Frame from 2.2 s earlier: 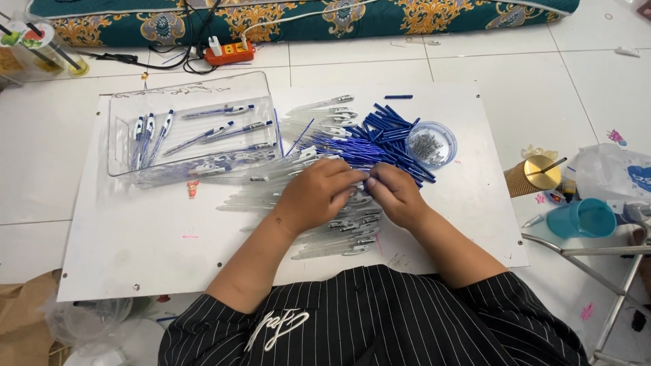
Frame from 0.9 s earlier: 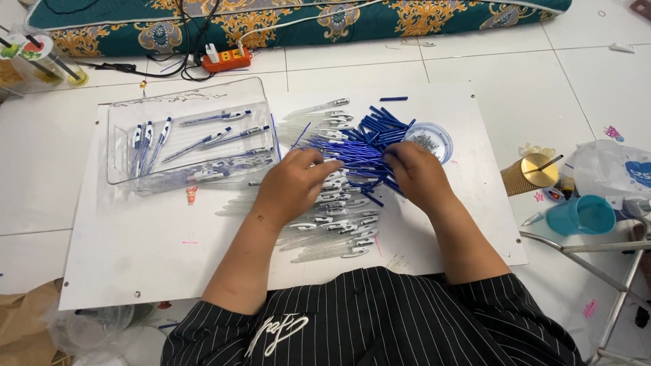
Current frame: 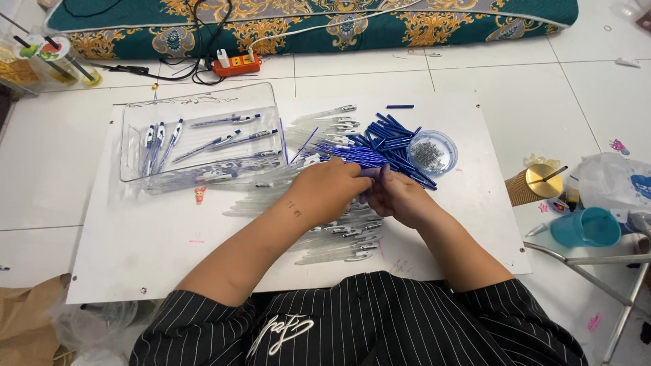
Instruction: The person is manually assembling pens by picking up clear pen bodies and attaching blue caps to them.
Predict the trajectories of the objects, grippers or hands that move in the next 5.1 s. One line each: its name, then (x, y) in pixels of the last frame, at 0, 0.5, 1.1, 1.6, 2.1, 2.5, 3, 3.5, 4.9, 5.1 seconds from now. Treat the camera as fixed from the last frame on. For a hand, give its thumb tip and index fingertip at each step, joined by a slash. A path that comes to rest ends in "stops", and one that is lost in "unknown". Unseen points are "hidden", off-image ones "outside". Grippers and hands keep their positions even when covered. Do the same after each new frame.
clear pen with blue refill: (226, 121) (226, 121) (226, 121) (226, 121) (226, 121) (226, 120) (223, 117) (353, 176) (345, 168) (355, 173)
left hand: (347, 194)/(365, 189) (351, 188)/(368, 183) (347, 182)/(382, 174) (338, 186)/(359, 179) (321, 158)/(328, 146) (223, 126)/(224, 118) (208, 125)/(214, 115) (347, 185)/(365, 166) (331, 175)/(362, 159) (337, 179)/(365, 168)
right hand: (384, 163)/(352, 178) (378, 174)/(369, 173) (382, 178)/(379, 166) (426, 142)/(430, 139) (430, 155)/(431, 147) (420, 149)/(425, 141) (425, 139)/(420, 133) (388, 165)/(382, 164) (392, 153)/(391, 152) (377, 169)/(372, 165)

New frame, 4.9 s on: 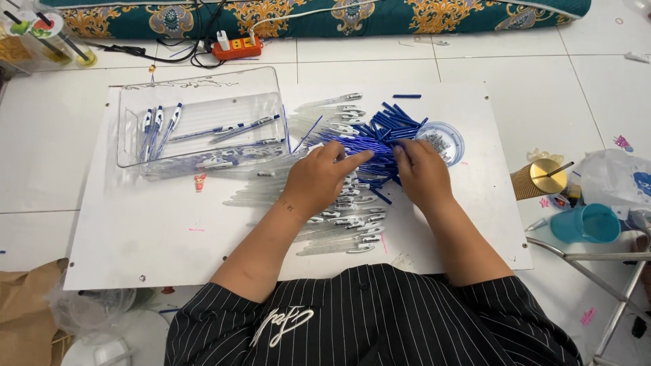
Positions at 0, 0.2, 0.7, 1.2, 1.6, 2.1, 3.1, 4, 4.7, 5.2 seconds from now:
clear pen with blue refill: (351, 161) (361, 166) (340, 152) (338, 145) (376, 152) (363, 162) hidden hidden hidden hidden
clear pen with blue refill: (169, 129) (169, 129) (169, 129) (169, 129) (169, 129) (169, 129) hidden (214, 104) (358, 178) (369, 175)
left hand: (337, 168)/(369, 152) (343, 172)/(372, 162) (328, 158)/(357, 145) (325, 155)/(355, 139) (380, 163)/(385, 166) (359, 163)/(367, 164) (216, 104)/(206, 90) (222, 99)/(221, 91) (356, 182)/(366, 173) (362, 181)/(383, 169)
right hand: (399, 147)/(398, 145) (384, 163)/(379, 158) (417, 140)/(409, 140) (398, 154)/(402, 138) (407, 151)/(380, 161) (386, 166)/(380, 159) (433, 143)/(435, 135) (421, 137)/(420, 130) (376, 175)/(372, 172) (389, 171)/(382, 180)

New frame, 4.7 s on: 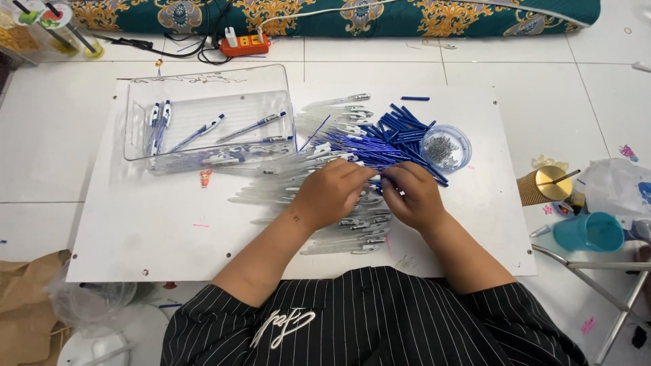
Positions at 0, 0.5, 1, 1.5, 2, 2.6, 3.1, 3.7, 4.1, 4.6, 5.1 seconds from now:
clear pen with blue refill: (366, 180) (378, 178) (370, 174) (354, 162) (370, 176) (348, 158) (353, 160) (363, 173) (355, 162) (350, 161) hidden
left hand: (363, 183)/(374, 175) (370, 183)/(391, 172) (355, 178)/(385, 169) (343, 168)/(368, 156) (353, 178)/(376, 174) (339, 163)/(363, 151) (342, 168)/(369, 154) (362, 171)/(373, 174) (356, 168)/(365, 162) (354, 173)/(357, 161) (293, 119)/(289, 112)
right hand: (384, 177)/(380, 174) (397, 174)/(389, 183) (416, 161)/(411, 181) (417, 158)/(415, 154) (390, 170)/(385, 166) (431, 145)/(425, 143) (404, 154)/(406, 144) (383, 166)/(372, 166) (391, 164)/(388, 150) (452, 147)/(449, 139) (446, 145)/(451, 138)

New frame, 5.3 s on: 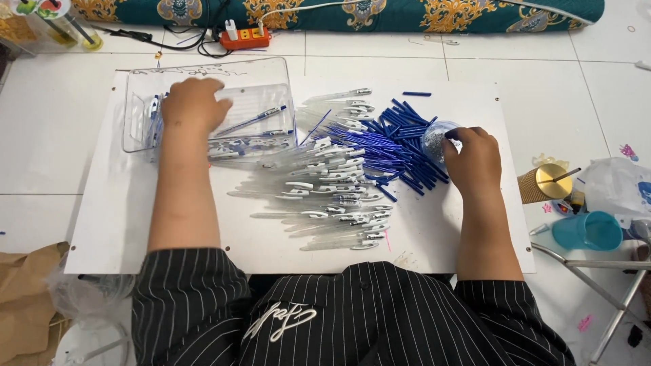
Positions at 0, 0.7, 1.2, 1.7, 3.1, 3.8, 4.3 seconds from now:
clear pen with blue refill: (228, 128) (337, 136) (370, 175) (373, 176) (366, 170) (365, 170) (344, 150)
left hand: (223, 99)/(218, 87) (343, 141)/(350, 132) (376, 179)/(378, 167) (377, 181)/(381, 168) (361, 169)/(370, 168) (362, 172)/(369, 173) (337, 154)/(354, 152)
right hand: (447, 143)/(451, 134) (418, 151)/(415, 142) (390, 167)/(387, 166) (389, 167)/(387, 172) (380, 176)/(374, 165) (375, 178)/(372, 169) (406, 156)/(402, 149)

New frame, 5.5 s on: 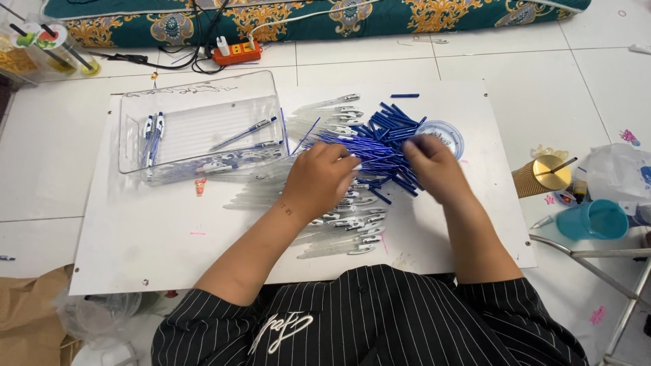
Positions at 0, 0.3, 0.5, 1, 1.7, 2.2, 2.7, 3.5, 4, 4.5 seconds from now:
clear pen with blue refill: (244, 133) (244, 133) (244, 133) (246, 133) (231, 99) (353, 156) (358, 180) (361, 178) (336, 165) (357, 178)
left hand: (353, 172)/(355, 164) (350, 182)/(351, 172) (339, 172)/(337, 162) (226, 149)/(217, 138) (180, 107)/(182, 106) (316, 163)/(318, 158) (358, 197)/(362, 176) (350, 189)/(372, 174) (326, 175)/(351, 160) (343, 186)/(368, 175)
right hand: (405, 145)/(404, 145) (435, 137)/(437, 133) (426, 143)/(431, 137) (419, 150)/(423, 140) (414, 142)/(413, 135) (401, 157)/(396, 150) (374, 180)/(372, 176) (379, 176)/(373, 186) (406, 151)/(406, 150) (367, 185)/(362, 183)

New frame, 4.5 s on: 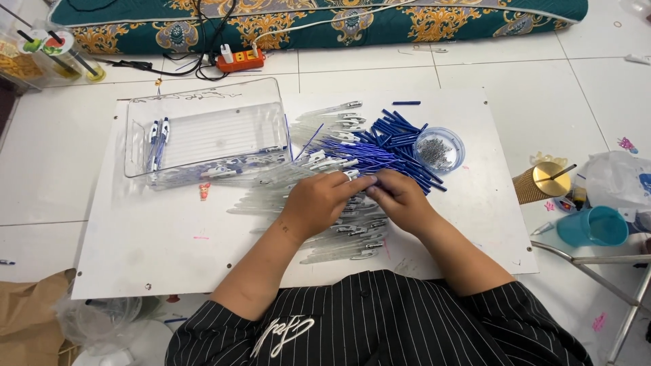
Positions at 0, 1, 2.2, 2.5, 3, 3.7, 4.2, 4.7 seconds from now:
clear pen with blue refill: (361, 182) (346, 168) (346, 165) (347, 163) hidden hidden hidden hidden
clear pen with blue refill: (253, 154) (253, 154) (253, 154) (253, 154) (253, 154) (253, 154) (250, 148) (245, 93)
left hand: (346, 190)/(372, 179) (334, 182)/(357, 167) (333, 183)/(354, 174) (339, 184)/(353, 173) (308, 159)/(313, 145) (227, 157)/(228, 150) (222, 149)/(225, 145) (211, 112)/(226, 102)
right hand: (370, 189)/(365, 187) (393, 163)/(394, 155) (434, 144)/(430, 134) (445, 155)/(443, 142) (443, 157)/(443, 143) (437, 156)/(438, 146) (435, 155)/(436, 145) (429, 142)/(428, 132)

